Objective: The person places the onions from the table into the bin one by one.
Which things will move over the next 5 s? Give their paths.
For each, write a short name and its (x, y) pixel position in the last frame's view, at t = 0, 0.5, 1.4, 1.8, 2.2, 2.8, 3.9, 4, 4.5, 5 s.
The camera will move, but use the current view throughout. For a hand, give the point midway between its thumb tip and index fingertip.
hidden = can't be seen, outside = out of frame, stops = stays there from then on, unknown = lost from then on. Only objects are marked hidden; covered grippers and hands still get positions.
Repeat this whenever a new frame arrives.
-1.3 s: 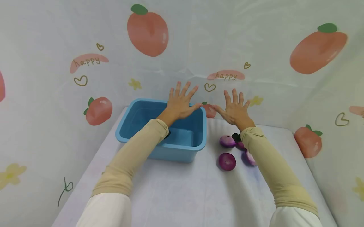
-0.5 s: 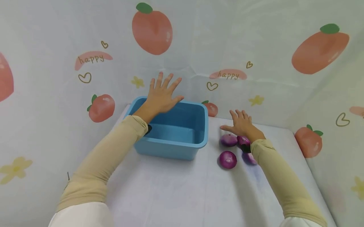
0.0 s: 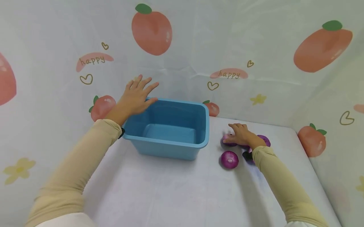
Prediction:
purple onion: (228, 140) (228, 139) (228, 139) (228, 129) (226, 115) (204, 101) (153, 111) (153, 112) (155, 120) (154, 121)
left hand: (155, 90) (142, 101) (134, 107) stops
right hand: (226, 133) (228, 139) (227, 139) (225, 128) (226, 115) (202, 101) (150, 111) (150, 113) (153, 121) (152, 121)

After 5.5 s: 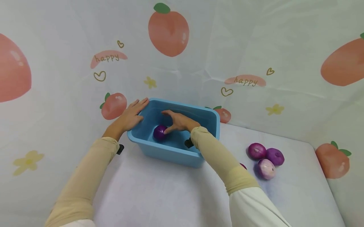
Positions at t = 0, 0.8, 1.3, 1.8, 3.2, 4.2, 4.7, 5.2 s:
magenta onion: (243, 166) (243, 166) (243, 166) (243, 166) (243, 155) (211, 126) (180, 118) (166, 112)
right hand: (160, 122) (196, 109) (234, 131) (236, 161) (234, 155) (205, 124) (173, 115) (160, 109)

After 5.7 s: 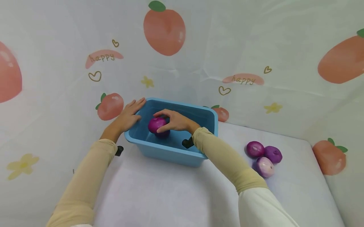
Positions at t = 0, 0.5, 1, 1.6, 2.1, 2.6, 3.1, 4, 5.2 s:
magenta onion: (158, 125) (157, 133) (164, 148) stops
dark magenta onion: (255, 149) (255, 149) (255, 149) (255, 149) (255, 149) (255, 149) (255, 149) (256, 150) (244, 141)
right hand: (153, 122) (153, 131) (153, 131) (153, 124) (169, 111) (216, 108) (256, 127) (251, 147) (240, 140)

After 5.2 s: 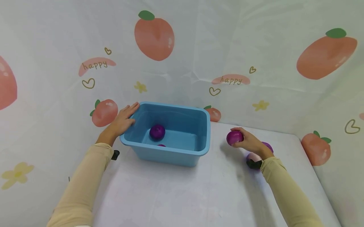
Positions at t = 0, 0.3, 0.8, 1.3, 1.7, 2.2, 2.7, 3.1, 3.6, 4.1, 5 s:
dark magenta onion: (235, 137) (234, 134) (227, 120) (198, 109) (174, 112) (162, 119) (167, 128) (169, 128) (172, 140) stops
right hand: (231, 137) (232, 134) (221, 121) (192, 105) (167, 113) (156, 120) (163, 129) (163, 130) (164, 129) (163, 128) (173, 118)

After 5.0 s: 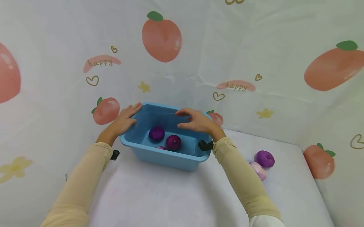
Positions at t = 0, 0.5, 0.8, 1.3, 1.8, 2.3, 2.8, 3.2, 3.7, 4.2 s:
violet onion: (265, 159) (265, 159) (265, 159) (265, 159) (265, 159) (267, 156) (265, 156) (265, 146) (257, 130) (235, 119)
right hand: (175, 120) (206, 118) (222, 119) (253, 128) (263, 146) (262, 155) (261, 156) (263, 145) (254, 128) (229, 116)

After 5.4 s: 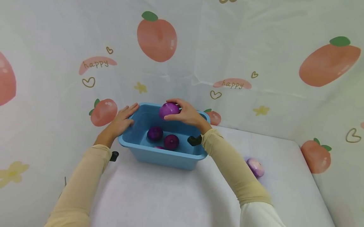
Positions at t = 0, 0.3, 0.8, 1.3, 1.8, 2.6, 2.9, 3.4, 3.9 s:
violet onion: (169, 112) (164, 115) (162, 125) (162, 129) (158, 140) stops
right hand: (164, 109) (158, 114) (158, 124) (159, 129) (159, 128) (166, 117) (195, 114) (238, 141) (249, 165)

